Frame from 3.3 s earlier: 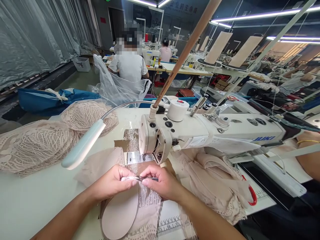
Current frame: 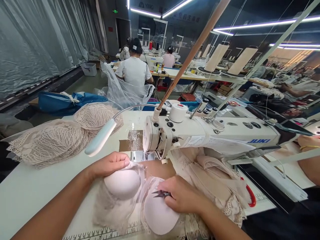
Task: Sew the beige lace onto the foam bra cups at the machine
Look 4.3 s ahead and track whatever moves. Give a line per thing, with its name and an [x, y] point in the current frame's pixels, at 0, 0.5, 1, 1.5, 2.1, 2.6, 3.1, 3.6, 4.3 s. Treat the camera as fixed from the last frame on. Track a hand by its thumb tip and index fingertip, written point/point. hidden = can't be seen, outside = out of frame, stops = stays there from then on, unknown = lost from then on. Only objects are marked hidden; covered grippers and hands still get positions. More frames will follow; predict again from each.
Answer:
metal thread snips: [162, 194] [144, 173] [147, 167] [148, 174] [151, 170] [145, 171] [144, 170] [145, 174] [158, 177]
foam bra cup with beige lace: [120, 190] [120, 200] [123, 198] [125, 201] [129, 197] [121, 199] [120, 198] [121, 199] [120, 206]
left hand: [131, 161]/[124, 168] [131, 186]/[130, 178] [140, 175]/[135, 180] [142, 178]/[136, 184] [126, 187]/[125, 184] [134, 178]/[129, 178] [138, 174]/[136, 180] [140, 176]/[131, 183] [136, 179]/[134, 184]
right hand: [167, 196]/[166, 200] [138, 178]/[146, 181] [148, 168]/[141, 166] [142, 178]/[140, 174] [143, 175]/[144, 176] [137, 176]/[138, 176] [143, 173]/[138, 169] [139, 176]/[138, 174] [151, 184]/[152, 175]

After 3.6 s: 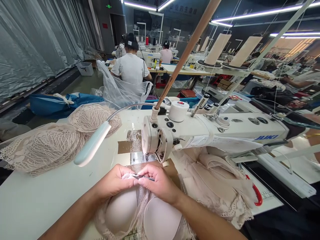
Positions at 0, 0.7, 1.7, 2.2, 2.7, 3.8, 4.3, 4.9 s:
metal thread snips: [146, 177] [159, 179] [173, 182] [180, 183] [221, 159] [212, 201] [184, 202] hidden
foam bra cup with beige lace: [162, 218] [162, 218] [87, 114] [95, 117] stops
foam bra cup with beige lace: [120, 208] [119, 212] outside [40, 145] stops
foam bra cup with beige lace: hidden hidden hidden hidden hidden [165, 239] outside outside
left hand: [140, 181]/[131, 188] [136, 185]/[134, 189] [13, 135]/[10, 141] unknown
right hand: [138, 180]/[137, 178] [152, 188]/[153, 178] [89, 130]/[80, 119] [178, 186]/[174, 182] [229, 163]/[225, 158] [222, 201]/[209, 188] [186, 212]/[170, 194] [92, 219]/[101, 225]

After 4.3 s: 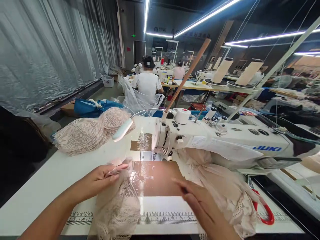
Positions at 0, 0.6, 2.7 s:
metal thread snips: [183, 190] hidden [183, 171]
foam bra cup with beige lace: [119, 203] [110, 204] [158, 225]
left hand: [121, 177]/[128, 170] [115, 196]/[129, 175] unknown
right hand: [184, 193]/[172, 180] [116, 179]/[119, 191] [154, 215]/[155, 217]

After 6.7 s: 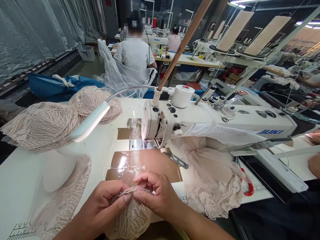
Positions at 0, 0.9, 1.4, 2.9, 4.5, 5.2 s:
foam bra cup with beige lace: [130, 215] [137, 219] hidden [130, 157] [91, 180] [86, 173]
foam bra cup with beige lace: [61, 183] [61, 183] [61, 183] [61, 183] [40, 200] [197, 220]
left hand: [131, 194]/[130, 209] [140, 200]/[137, 202] unknown
right hand: [134, 195]/[132, 186] [142, 195]/[145, 201] [158, 172]/[155, 171] [153, 155]/[147, 149] [144, 176]/[137, 167] [218, 208]/[204, 188]

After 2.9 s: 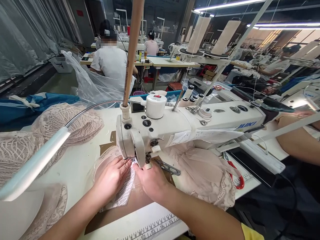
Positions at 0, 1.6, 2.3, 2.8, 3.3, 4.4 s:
foam bra cup with beige lace: [115, 179] [61, 228] [59, 215] outside stops
foam bra cup with beige lace: [27, 212] outside [186, 228] [123, 234] outside outside
left hand: [129, 169]/[132, 169] outside [88, 219]/[91, 197] outside/[126, 237] outside/[115, 232] outside/[92, 224]
right hand: [141, 170]/[135, 163] [129, 204]/[122, 193] [210, 232]/[194, 205] outside [132, 236]/outside [126, 228]/[128, 218]

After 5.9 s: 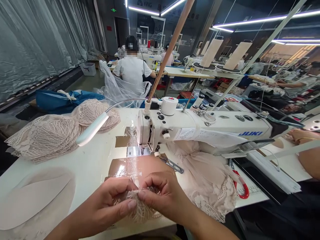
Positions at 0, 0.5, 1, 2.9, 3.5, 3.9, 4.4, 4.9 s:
foam bra cup with beige lace: [138, 203] [101, 177] [125, 164] [128, 194] [127, 193] [127, 191] [134, 191] [130, 185]
left hand: [135, 200]/[131, 208] [97, 165]/[98, 162] unknown
right hand: [138, 193]/[141, 198] [152, 170]/[150, 169] [152, 166]/[144, 167] [150, 171]/[143, 170] [153, 175]/[147, 175] [153, 176]/[147, 175] [152, 172]/[146, 168] [151, 169]/[146, 165]

